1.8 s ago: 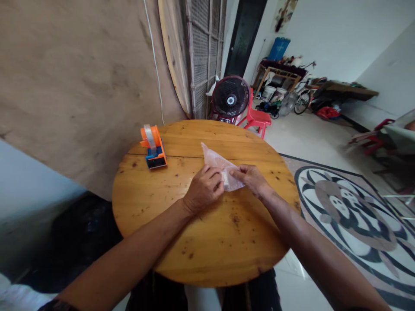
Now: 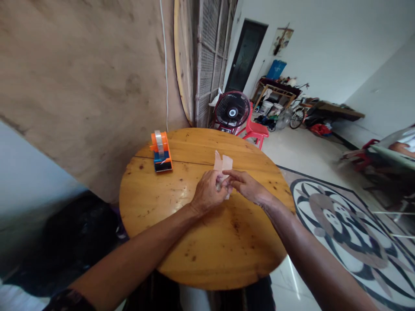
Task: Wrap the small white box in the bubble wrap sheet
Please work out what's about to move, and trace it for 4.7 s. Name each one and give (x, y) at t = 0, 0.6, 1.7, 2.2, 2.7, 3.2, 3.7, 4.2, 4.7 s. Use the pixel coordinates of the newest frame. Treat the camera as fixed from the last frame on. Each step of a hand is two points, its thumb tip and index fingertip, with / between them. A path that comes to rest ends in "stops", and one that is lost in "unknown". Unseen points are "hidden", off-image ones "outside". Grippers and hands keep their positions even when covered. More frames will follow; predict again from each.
right hand: (231, 186)/(220, 175) (233, 168)/(225, 167) (226, 162)/(226, 156) (224, 162)/(224, 154) (230, 157)/(227, 158) (231, 158)/(229, 157) (228, 165)/(228, 161) (230, 158)/(231, 161) (230, 156)/(230, 160)

